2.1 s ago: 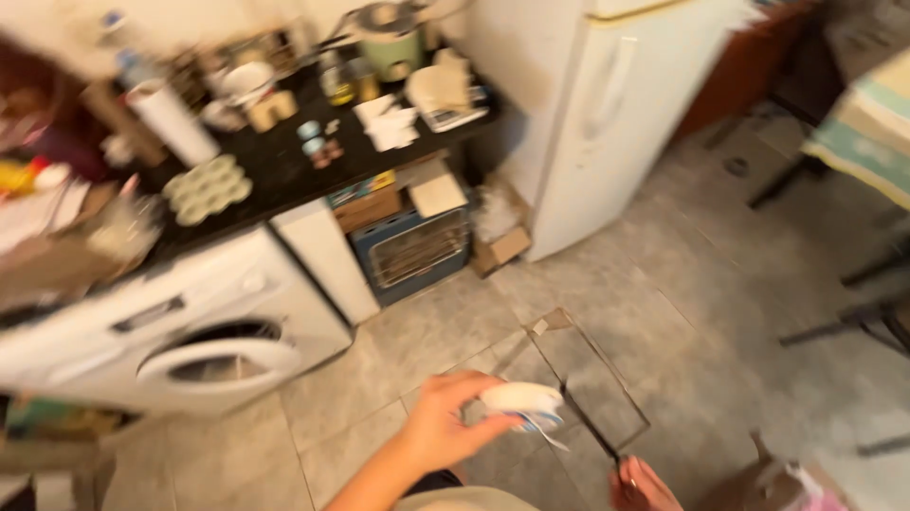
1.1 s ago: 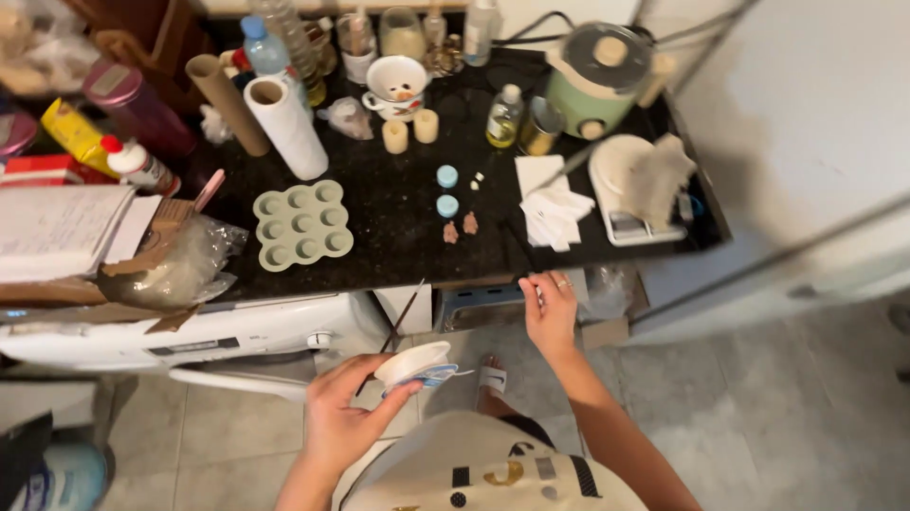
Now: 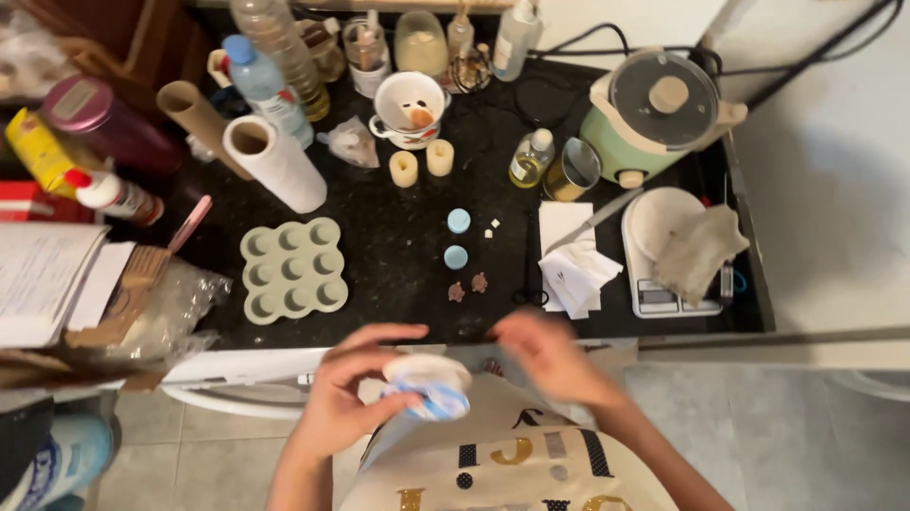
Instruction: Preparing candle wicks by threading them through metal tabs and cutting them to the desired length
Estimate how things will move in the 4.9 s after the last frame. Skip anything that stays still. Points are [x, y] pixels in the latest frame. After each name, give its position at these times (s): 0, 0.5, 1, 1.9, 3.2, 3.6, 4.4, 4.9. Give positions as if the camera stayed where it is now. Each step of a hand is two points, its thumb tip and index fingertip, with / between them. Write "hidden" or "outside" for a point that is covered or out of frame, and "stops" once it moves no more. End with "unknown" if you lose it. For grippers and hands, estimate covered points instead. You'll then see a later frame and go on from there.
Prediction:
wick spool with blue label: [428, 387] [400, 281] [387, 312] [399, 307] stops
white wick string: hidden hidden hidden [421, 286] [383, 302] [377, 284] [419, 246] [406, 269]
left hand: [419, 395]/[418, 365] [391, 269]/[391, 258] [379, 303]/[381, 280] [382, 307]/[398, 268] [349, 301]/[363, 308] [343, 296]/[363, 305] [408, 256]/[418, 248] [389, 271]/[399, 261]
right hand: [518, 340]/[498, 328] [525, 300]/[531, 275] [456, 321]/[449, 284] [431, 264]/[432, 278] [421, 312]/[418, 310] [426, 284]/[411, 287] [453, 242]/[453, 225] [444, 254]/[442, 243]

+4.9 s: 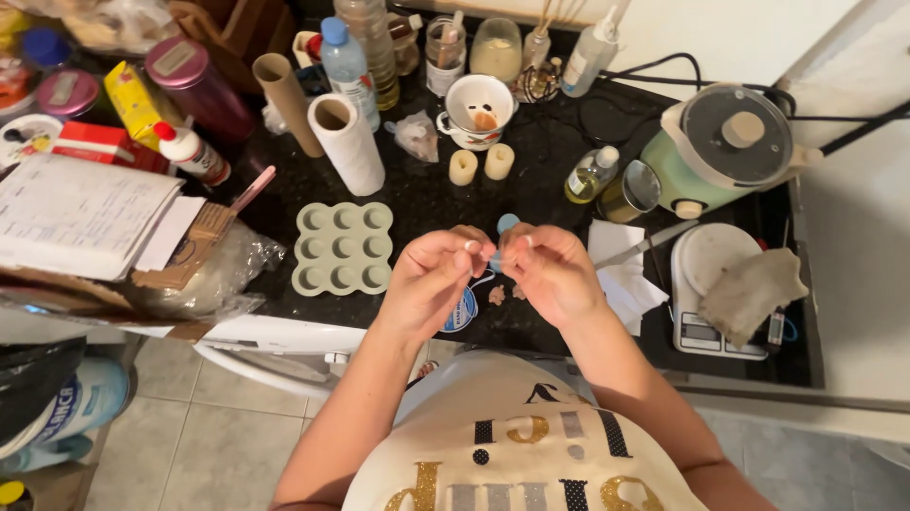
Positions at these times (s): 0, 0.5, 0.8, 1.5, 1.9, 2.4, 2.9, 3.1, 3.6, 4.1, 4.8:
white wick string: [483, 260] [493, 262] [475, 240] [373, 296] [397, 311] [424, 294] [418, 285] [410, 275] [420, 279] [424, 277] [447, 262]
left hand: [470, 258]/[480, 250] [491, 274]/[486, 256] [475, 248]/[454, 237] [373, 315]/[369, 309] [410, 326]/[408, 298] [405, 293]/[401, 285] [418, 295]/[410, 283] [412, 286]/[401, 274] [421, 288]/[415, 275] [419, 283]/[419, 280] [455, 273]/[436, 261]
right hand: [518, 251]/[521, 240] [512, 260]/[519, 244] [471, 253]/[471, 236] [399, 288]/[395, 307] [400, 316]/[412, 329] [454, 290]/[450, 304] [427, 296]/[425, 267] [417, 295]/[423, 269] [424, 279]/[433, 268] [434, 282]/[435, 267] [453, 272]/[453, 276]

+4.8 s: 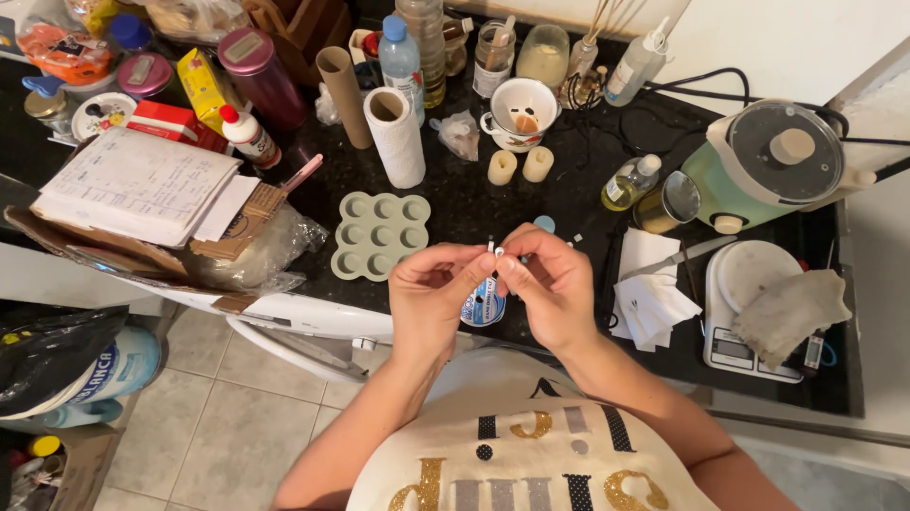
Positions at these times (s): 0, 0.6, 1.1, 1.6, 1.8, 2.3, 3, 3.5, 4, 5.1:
white wick string: [495, 250] [495, 284] [496, 283] [503, 307] [504, 306] [496, 284] [499, 296] [495, 290] [507, 293] [505, 282]
left hand: [502, 260]/[485, 248] [504, 307]/[496, 279] [501, 298]/[489, 277] [495, 305]/[504, 270] [496, 311]/[507, 266] [498, 295]/[477, 252] [500, 306]/[484, 261] [501, 300]/[474, 255] [501, 296]/[482, 261] [506, 284]/[478, 251]
right hand: [500, 259]/[499, 264] [499, 289]/[502, 289] [498, 295]/[501, 290] [506, 299]/[503, 301] [509, 293]/[501, 298] [503, 284]/[506, 284] [510, 283]/[519, 284] [509, 293]/[512, 287] [513, 283]/[522, 295] [510, 279]/[514, 276]

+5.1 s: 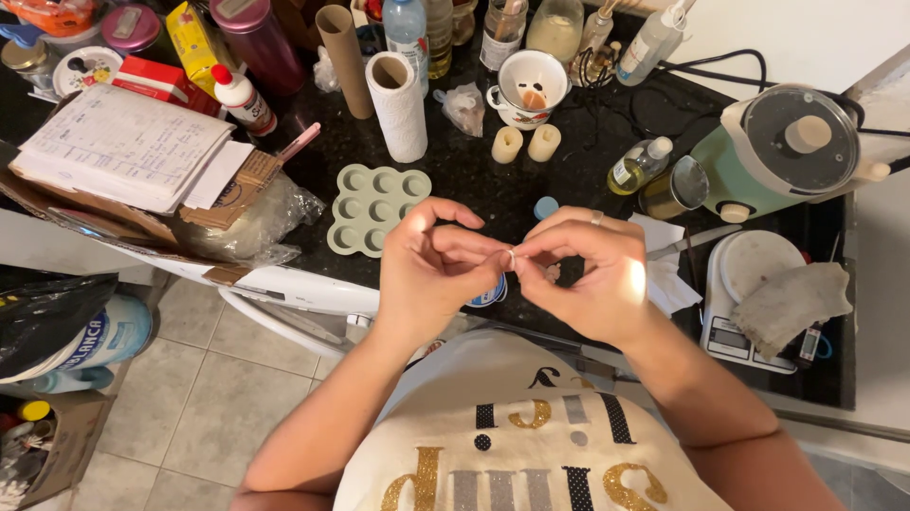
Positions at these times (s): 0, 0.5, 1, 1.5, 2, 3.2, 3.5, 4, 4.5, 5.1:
white wick string: [510, 258] [511, 260] [511, 258] [511, 272] [502, 275] [486, 215] [489, 219] [498, 228] [466, 205] [488, 207]
left hand: [511, 261]/[483, 226] [515, 279]/[495, 228] [515, 270]/[489, 229] [510, 277]/[477, 255] [497, 279]/[471, 242] [438, 207]/[429, 200] [488, 222]/[483, 210] [481, 231]/[472, 222] [444, 196]/[412, 195] [447, 218]/[423, 174]
right hand: [516, 256]/[520, 252] [519, 251]/[527, 247] [520, 252]/[525, 259] [529, 262]/[521, 283] [524, 280]/[518, 292] [526, 230]/[523, 225] [514, 217]/[490, 226] [522, 244]/[520, 248] [484, 225]/[486, 219] [624, 304]/[641, 293]

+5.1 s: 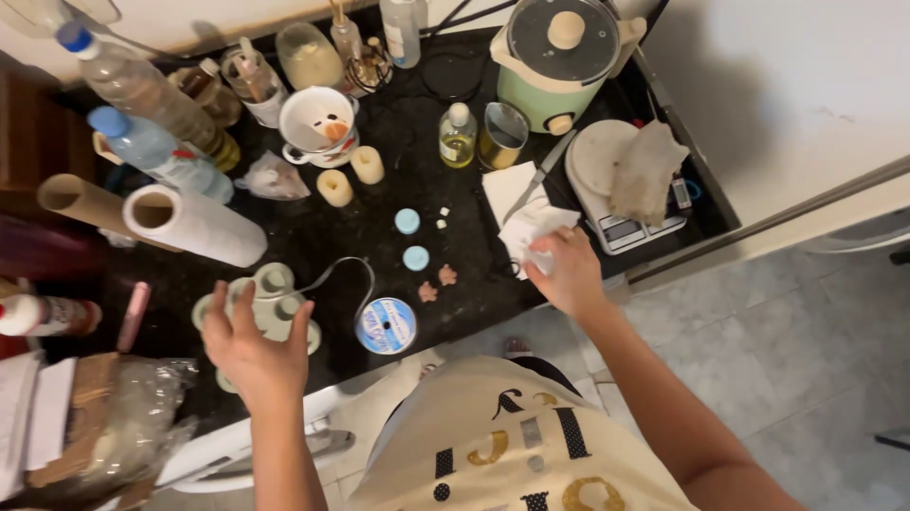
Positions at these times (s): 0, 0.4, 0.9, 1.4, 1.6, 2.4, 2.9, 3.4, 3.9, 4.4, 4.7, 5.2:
crumpled white paper towel: [537, 236] [548, 233] [584, 229] [591, 234] [594, 215] [608, 289] [672, 208] [672, 202] [666, 205] [656, 210] [708, 151] [643, 203]
left hand: [309, 301]/[254, 281] [529, 265]/[529, 247] [605, 218]/[601, 218] [487, 173]/[591, 110] [496, 169]/[599, 110] [518, 150]/[612, 88] [569, 188]/[670, 110] [696, 220]/[705, 209] [723, 212]/[713, 228] [670, 206]/[659, 212] [550, 199]/[647, 167] [665, 235]/[663, 217]
right hand: [520, 262]/[527, 245] [579, 250]/[582, 252] [606, 220]/[615, 198] [623, 279]/[588, 270] [637, 249]/[601, 237] [647, 283]/[627, 277] [726, 196]/[717, 174] [686, 203]/[689, 201] [672, 212]/[675, 203] [672, 202]/[683, 182] [740, 150]/[747, 125] [648, 214]/[658, 193]

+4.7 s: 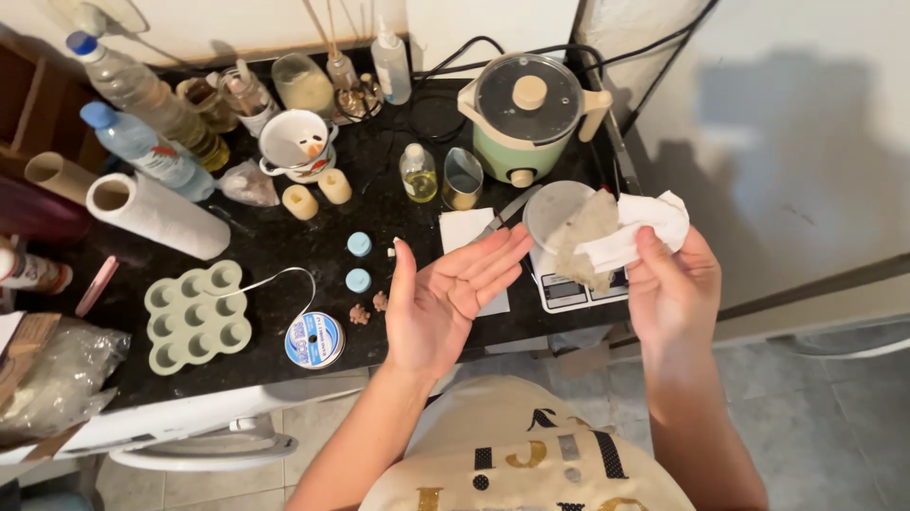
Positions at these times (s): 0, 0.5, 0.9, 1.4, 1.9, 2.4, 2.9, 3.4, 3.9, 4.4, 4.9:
white wick string: [284, 271] [284, 271] [284, 271] [284, 271] [234, 294] [107, 373] [225, 330] [242, 322] [222, 332] [242, 325] [248, 328]
crumpled white paper towel: [638, 230] [545, 268] [542, 264] [430, 280] [465, 277] stops
left hand: [396, 248]/[513, 235] [523, 302]/[526, 284] [519, 312]/[486, 266] [112, 383]/[103, 386] [52, 394]/[62, 375] [63, 412]/[56, 412] [168, 371]/[185, 362] [184, 354]/[195, 340] [155, 355]/[160, 346] [197, 341]/[203, 329] [199, 344]/[198, 331]
right hand: [642, 234]/[653, 211] [532, 280]/[545, 261] [530, 268]/[551, 241] [362, 292]/[357, 273] [229, 305]/[237, 301] [93, 389]/[106, 390] [228, 337]/[213, 335] [249, 324]/[237, 330] [244, 340]/[230, 342] [232, 336]/[224, 333] [232, 335]/[247, 304]

